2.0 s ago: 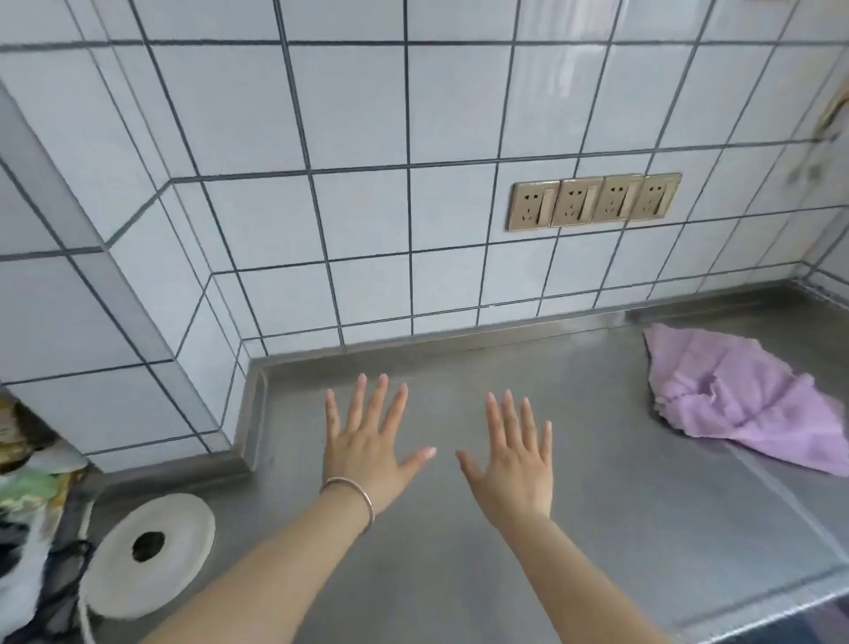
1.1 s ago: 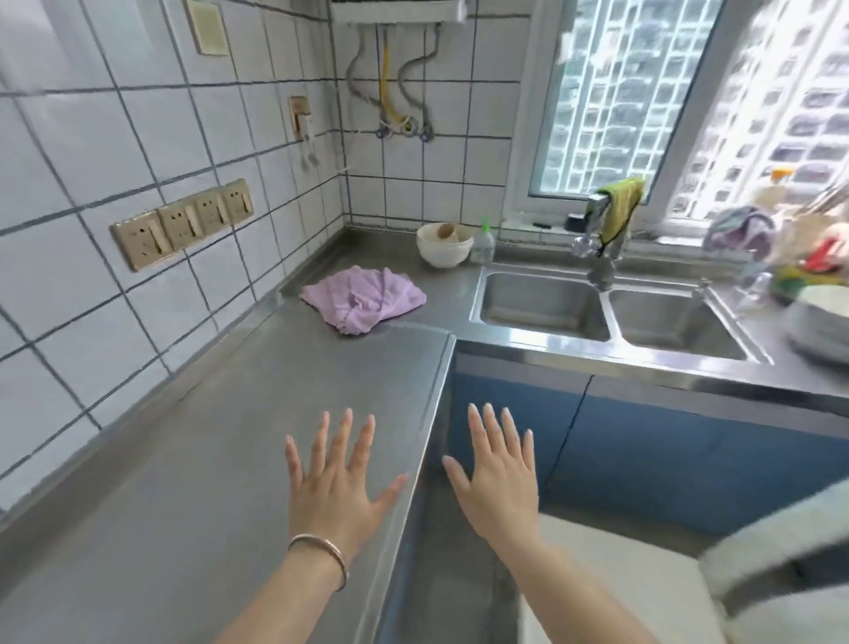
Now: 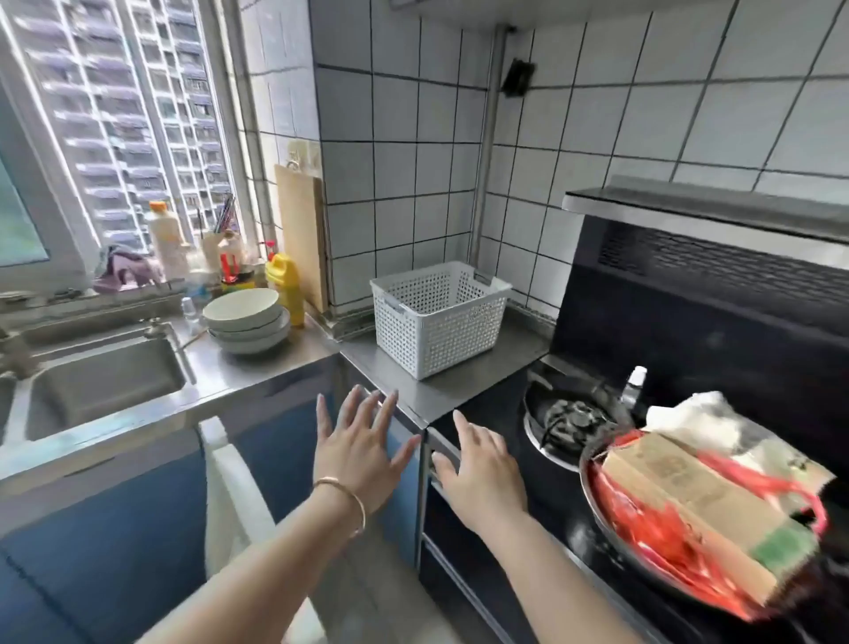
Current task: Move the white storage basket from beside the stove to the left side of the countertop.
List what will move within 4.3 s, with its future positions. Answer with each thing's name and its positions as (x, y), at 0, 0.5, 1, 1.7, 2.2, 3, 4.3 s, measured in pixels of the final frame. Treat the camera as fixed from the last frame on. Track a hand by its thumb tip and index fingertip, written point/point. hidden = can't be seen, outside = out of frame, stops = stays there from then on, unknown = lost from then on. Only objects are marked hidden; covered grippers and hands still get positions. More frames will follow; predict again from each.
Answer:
white perforated storage basket: (440, 317) (440, 317) (439, 325) (430, 337) (343, 292) outside hidden
left hand: (421, 441)/(396, 379) (431, 290)/(417, 268) (404, 295)/(379, 276) (379, 297)/(376, 298) (258, 255)/(253, 248) unknown
right hand: (436, 448)/(457, 404) (447, 289)/(457, 271) (478, 273)/(481, 262) (478, 279)/(481, 287) (408, 227)/(413, 240) outside unknown

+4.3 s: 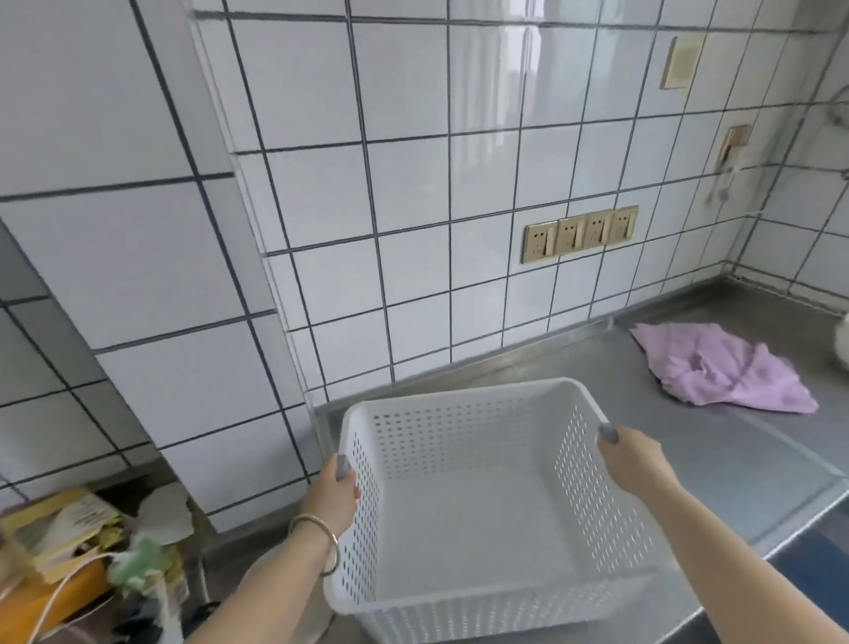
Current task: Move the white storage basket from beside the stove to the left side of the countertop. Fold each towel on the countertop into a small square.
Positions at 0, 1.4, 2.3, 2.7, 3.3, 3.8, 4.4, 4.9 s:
white perforated storage basket: (484, 511) (424, 410) (416, 407) stops
purple towel with grey underside: (730, 369) (730, 369) (716, 399) (720, 402) (623, 406) (578, 386) (582, 458) (622, 497)
left hand: (347, 466)/(358, 466) (366, 358)/(340, 372) (687, 382)/(682, 379) (696, 385)/(694, 382) (628, 337)/(615, 341) (608, 367)/(605, 366) (600, 477)/(604, 473) (614, 481)/(619, 475)
right hand: (607, 431)/(605, 452) (507, 314)/(507, 307) (737, 402)/(724, 390) (725, 389)/(704, 373) (684, 324)/(685, 325) (697, 353)/(682, 346) (714, 457)/(700, 453) (721, 444)/(727, 442)

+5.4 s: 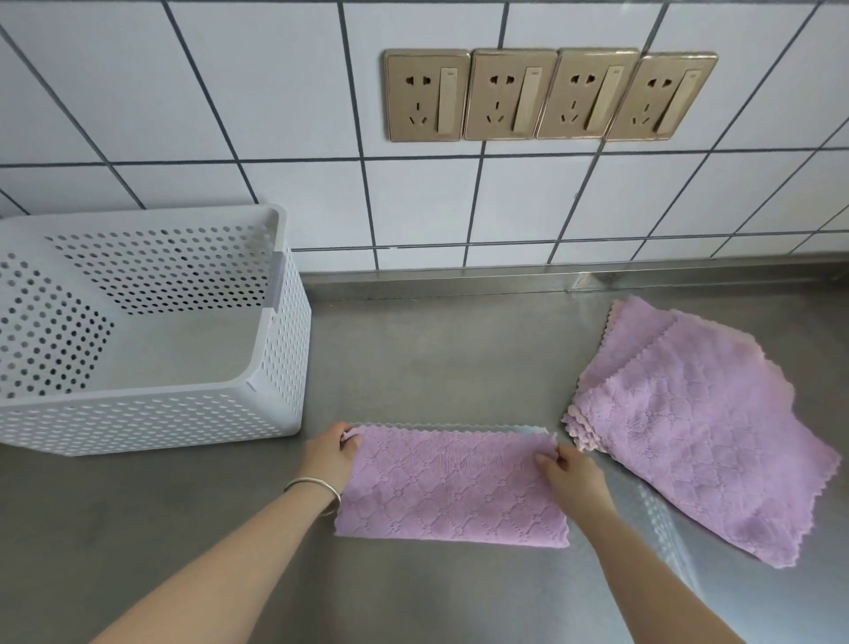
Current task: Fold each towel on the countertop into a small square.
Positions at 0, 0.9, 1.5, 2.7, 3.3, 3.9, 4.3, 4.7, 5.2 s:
purple towel with grey underside: (452, 485) (453, 478) (453, 477) (389, 477) (399, 473) (382, 356) (368, 352) (381, 356) (381, 356)
purple towel with grey underside: (706, 429) (706, 429) (706, 429) (706, 429) (706, 429) (706, 429) (706, 429) (706, 429) (700, 446)
left hand: (355, 434)/(354, 436) (372, 450)/(349, 420) (478, 522)/(476, 454) (367, 452)/(359, 436) (390, 519)/(388, 469) (379, 389)/(365, 356) (385, 361)/(364, 335) (568, 410)/(560, 395) (633, 391)/(631, 387)
right hand: (541, 458)/(548, 471) (542, 453)/(564, 446) (554, 496)/(550, 505) (419, 534)/(418, 456) (397, 520)/(417, 466) (388, 390)/(395, 358) (410, 386)/(405, 364) (628, 435)/(616, 416) (666, 415)/(668, 397)

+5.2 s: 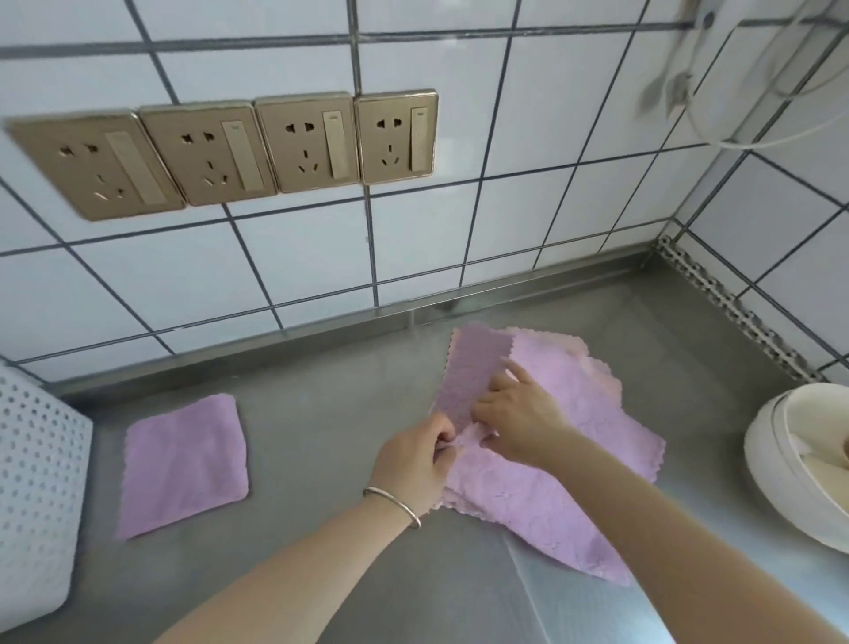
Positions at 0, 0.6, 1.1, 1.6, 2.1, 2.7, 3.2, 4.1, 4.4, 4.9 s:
purple towel with grey underside: (550, 458) (272, 382) (266, 582) outside (276, 628) (268, 633) (270, 627) outside outside outside
left hand: (449, 442)/(447, 437) (28, 370)/(8, 362) outside outside (116, 635)/(128, 620) (141, 626)/(112, 615) outside/(294, 619) (211, 605)/(195, 622) (136, 615)/outside (116, 641)/outside
right hand: (494, 452)/(491, 434) (387, 321)/(431, 328) outside outside (385, 569)/(388, 588) (372, 570)/(397, 561) outside outside outside outside

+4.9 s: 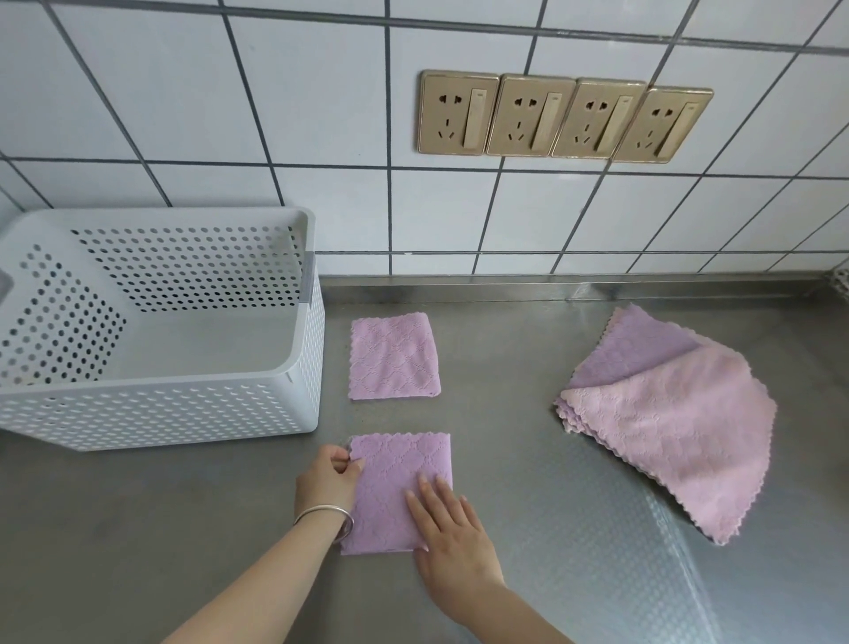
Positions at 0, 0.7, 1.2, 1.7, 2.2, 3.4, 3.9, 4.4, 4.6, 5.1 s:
purple towel with grey underside: (397, 491) (403, 491) (497, 409) (498, 326) (497, 345) stops
green and pink towel: (683, 429) (683, 429) (683, 429) (683, 429) (683, 429) (600, 361) (481, 362) (463, 524) (471, 542) (466, 510)
left hand: (361, 461)/(351, 460) (383, 516)/(369, 472) (487, 465)/(473, 419) (492, 371)/(470, 351) (547, 425)/(569, 389) (544, 303)/(523, 307) (358, 357)/(383, 353) (349, 593)/(334, 604) (365, 573)/(345, 588) (370, 461)/(366, 476)
right hand: (419, 559)/(411, 504) (409, 562)/(415, 484) (492, 462)/(501, 419) (498, 373)/(497, 339) (604, 438)/(610, 436) (723, 341)/(722, 346) (621, 365)/(609, 362) (581, 594)/(591, 607) (577, 581)/(602, 589) (549, 476)/(550, 481)

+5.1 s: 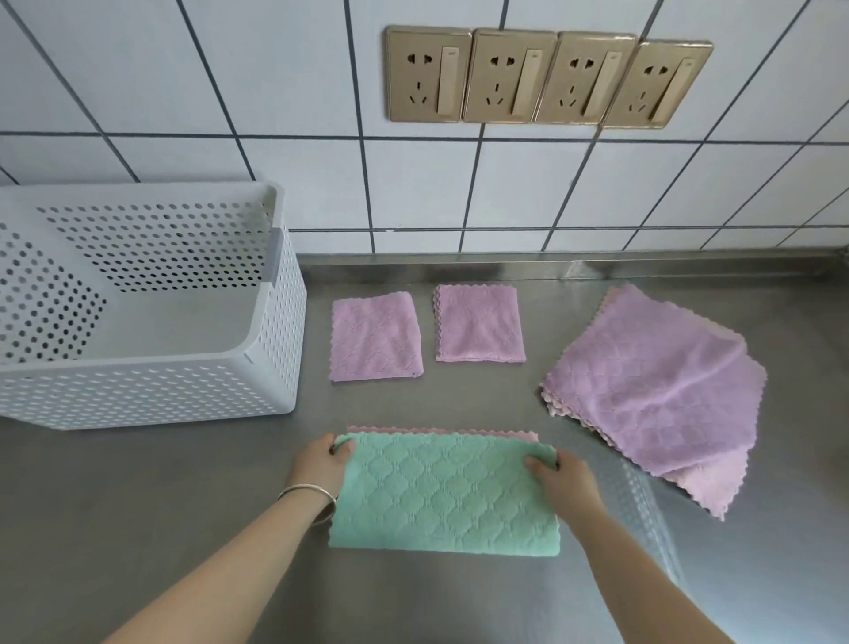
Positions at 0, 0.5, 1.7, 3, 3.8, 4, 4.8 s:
green and pink towel: (446, 491) (445, 488) (430, 477) (387, 481) (389, 483) (393, 482) (377, 329)
left hand: (348, 442)/(344, 457) (352, 431)/(343, 441) (490, 468)/(477, 447) (340, 459)/(348, 447) (351, 482)/(335, 483) (354, 477)/(344, 483) (338, 329)/(327, 329)
right hand: (528, 459)/(530, 464) (526, 442)/(542, 440) (506, 522)/(519, 523) (381, 553)/(393, 495) (432, 498)/(457, 460) (433, 498)/(452, 456) (425, 344)/(429, 317)

